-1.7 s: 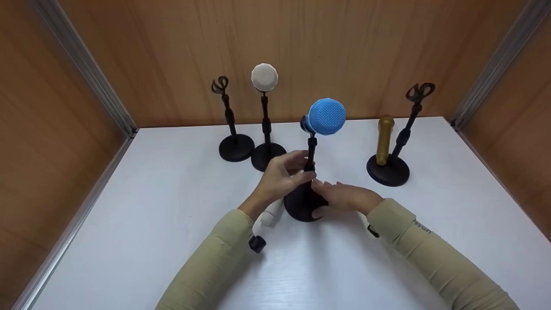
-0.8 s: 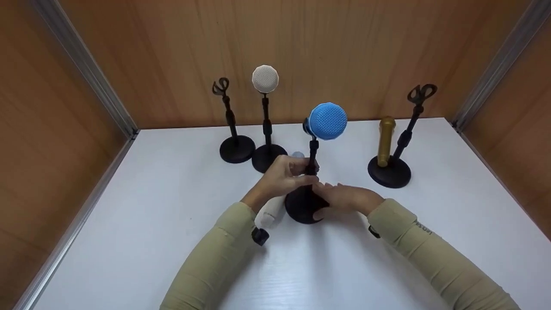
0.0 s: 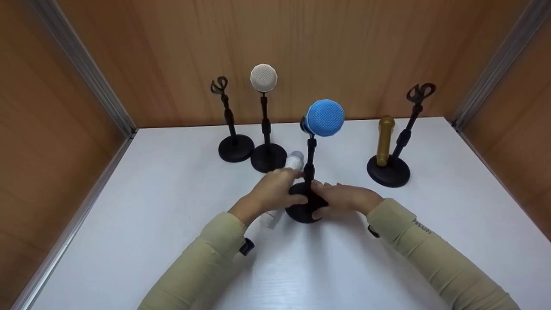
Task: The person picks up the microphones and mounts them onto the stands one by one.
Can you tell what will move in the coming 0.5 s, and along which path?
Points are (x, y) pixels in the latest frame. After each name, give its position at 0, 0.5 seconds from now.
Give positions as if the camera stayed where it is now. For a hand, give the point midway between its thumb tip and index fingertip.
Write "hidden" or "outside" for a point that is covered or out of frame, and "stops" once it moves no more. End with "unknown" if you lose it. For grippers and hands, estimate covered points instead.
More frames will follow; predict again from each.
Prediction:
left hand: (303, 188) (294, 206)

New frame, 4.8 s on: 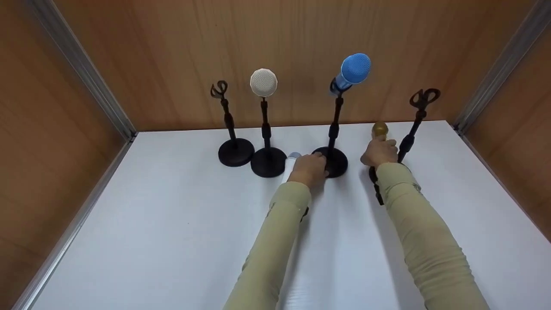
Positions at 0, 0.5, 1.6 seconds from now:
gold microphone: (380, 136) (367, 140) hidden

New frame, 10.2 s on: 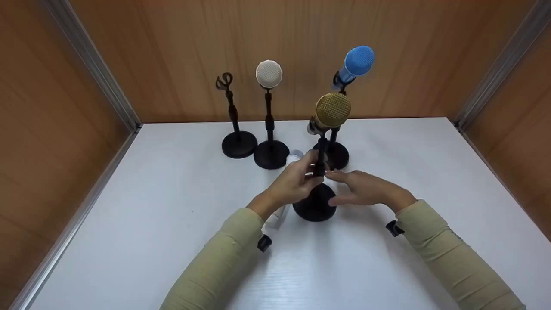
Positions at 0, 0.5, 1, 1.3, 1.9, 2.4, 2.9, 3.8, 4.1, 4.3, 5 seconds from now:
gold microphone: (328, 114) (328, 114) (328, 114) (328, 114) (330, 114) (329, 115) (329, 115) (329, 107) (333, 94) (334, 89) hidden
left hand: (321, 169) (321, 170) (322, 173) (323, 172) (323, 167) (326, 167) (325, 165) (324, 158) (327, 150) (326, 147) unknown
right hand: (321, 188) (318, 207) stops

